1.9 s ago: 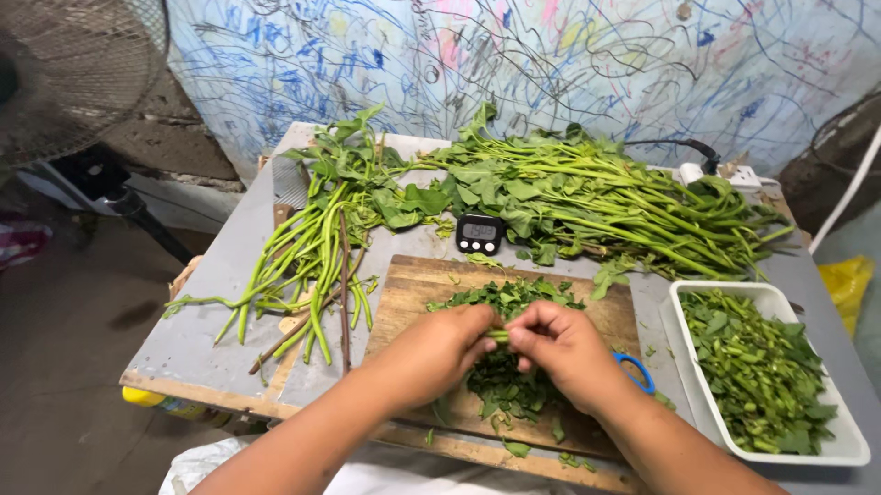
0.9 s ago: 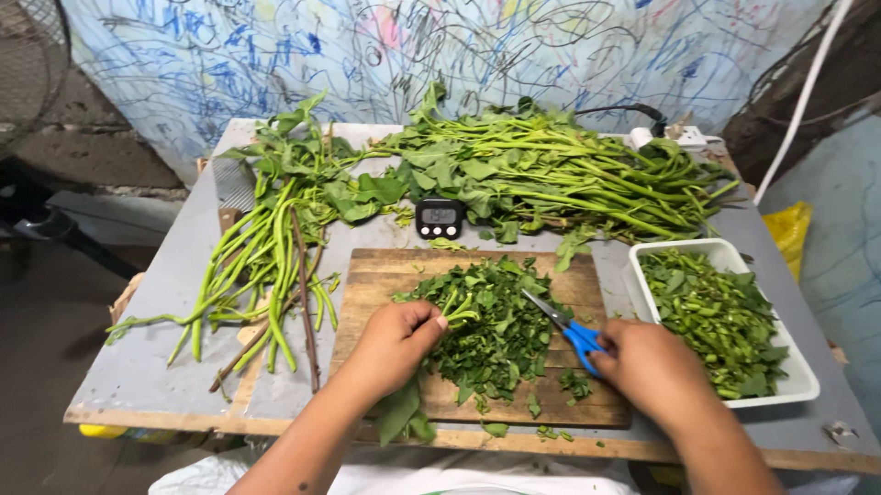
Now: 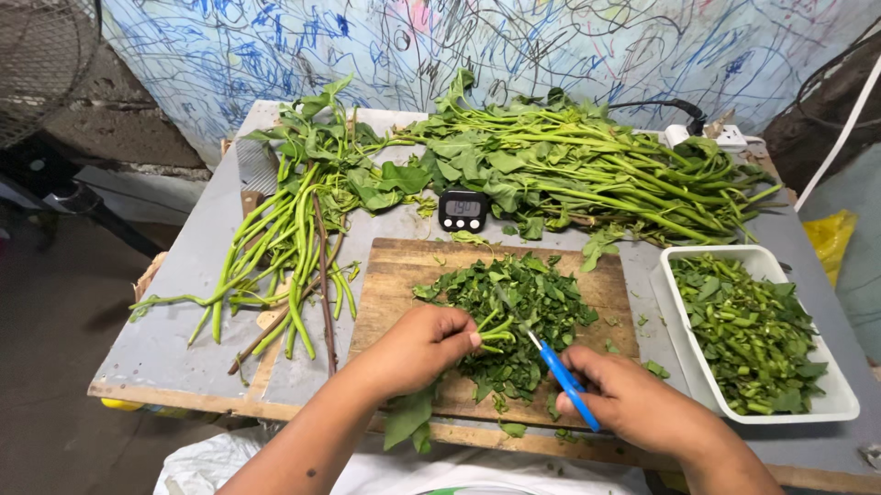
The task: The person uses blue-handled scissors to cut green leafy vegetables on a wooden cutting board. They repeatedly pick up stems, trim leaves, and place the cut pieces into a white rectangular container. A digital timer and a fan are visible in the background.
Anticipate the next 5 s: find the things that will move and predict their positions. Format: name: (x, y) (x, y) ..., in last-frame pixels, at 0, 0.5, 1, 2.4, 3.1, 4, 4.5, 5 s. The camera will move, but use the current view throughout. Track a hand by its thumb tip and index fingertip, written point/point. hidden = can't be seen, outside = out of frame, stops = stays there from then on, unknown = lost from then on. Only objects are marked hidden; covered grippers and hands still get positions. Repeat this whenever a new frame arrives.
blue-handled scissors: (548, 357) (538, 370) (526, 367) (514, 353) (509, 350) (510, 347) stops
small bunch of leafy stems: (440, 371) (436, 372) (439, 367) (427, 368) (432, 375) (435, 372) (434, 346) (437, 363)
left hand: (476, 341)/(471, 350) (470, 347)/(459, 352) (466, 325)/(463, 337) (471, 321)/(463, 332) (474, 316)/(476, 329) (471, 312)/(467, 307) (446, 288)/(445, 277) (465, 308)/(458, 303)
right hand: (557, 407)/(559, 386) (553, 410)/(573, 403) (534, 418)/(533, 401) (516, 389)/(537, 402) (512, 396)/(536, 389) (510, 390)/(532, 387) (518, 387)/(535, 393) (518, 387)/(538, 392)

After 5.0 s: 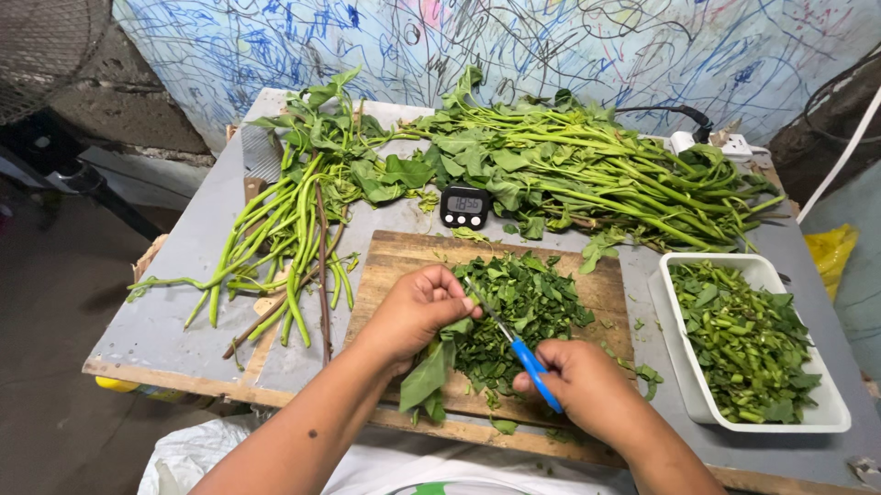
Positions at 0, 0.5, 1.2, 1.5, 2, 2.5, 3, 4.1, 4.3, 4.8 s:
blue-handled scissors: (516, 344) (507, 304) (544, 275) (524, 331) (511, 349) (513, 346) (502, 350) (505, 349) (516, 345) (500, 355)
small bunch of leafy stems: (438, 357) (448, 382) (499, 331) (430, 326) (445, 326) (433, 335) (432, 345) (431, 345) (424, 335) (435, 348)
left hand: (468, 304)/(461, 299) (492, 346)/(483, 321) (479, 356)/(493, 335) (449, 298)/(446, 286) (473, 317)/(466, 306) (460, 316)/(454, 306) (459, 315)/(443, 303) (449, 308)/(441, 299) (427, 285)/(416, 281) (455, 310)/(445, 304)
right hand: (517, 385)/(537, 390) (498, 354)/(494, 338) (517, 326)/(519, 315) (516, 381)/(509, 355) (499, 391)/(522, 381) (507, 388)/(533, 391) (493, 399)/(526, 378) (502, 387)/(535, 387) (511, 386)/(540, 391) (491, 400)/(525, 388)

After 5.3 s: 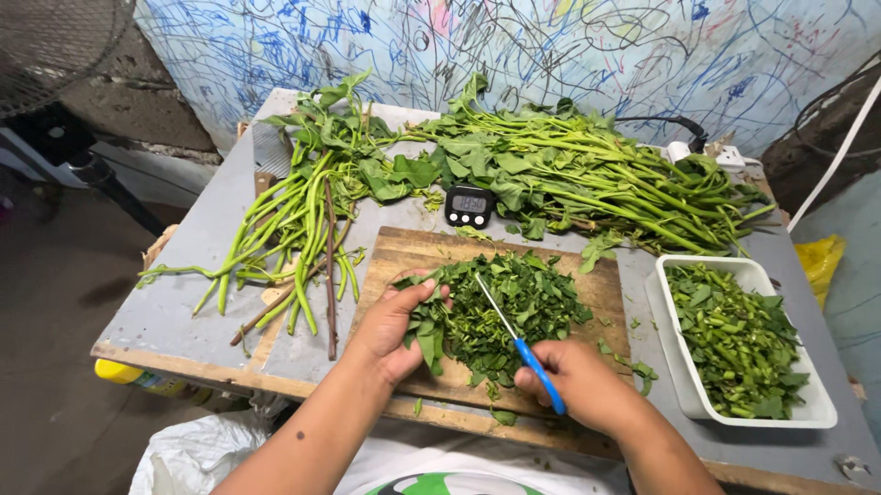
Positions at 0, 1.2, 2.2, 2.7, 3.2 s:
blue-handled scissors: (519, 344) (508, 363) (508, 360) (511, 357) (511, 341)
small bunch of leafy stems: (428, 325) (451, 343) (455, 345) (451, 331) (461, 325)
left hand: (431, 285)/(423, 274) (463, 322)/(461, 309) (470, 317)/(459, 307) (459, 305)/(454, 293) (472, 311)/(465, 300)
right hand: (512, 378)/(537, 386) (497, 405)/(529, 404) (495, 404)/(531, 397) (503, 398)/(536, 396) (502, 379)/(535, 383)

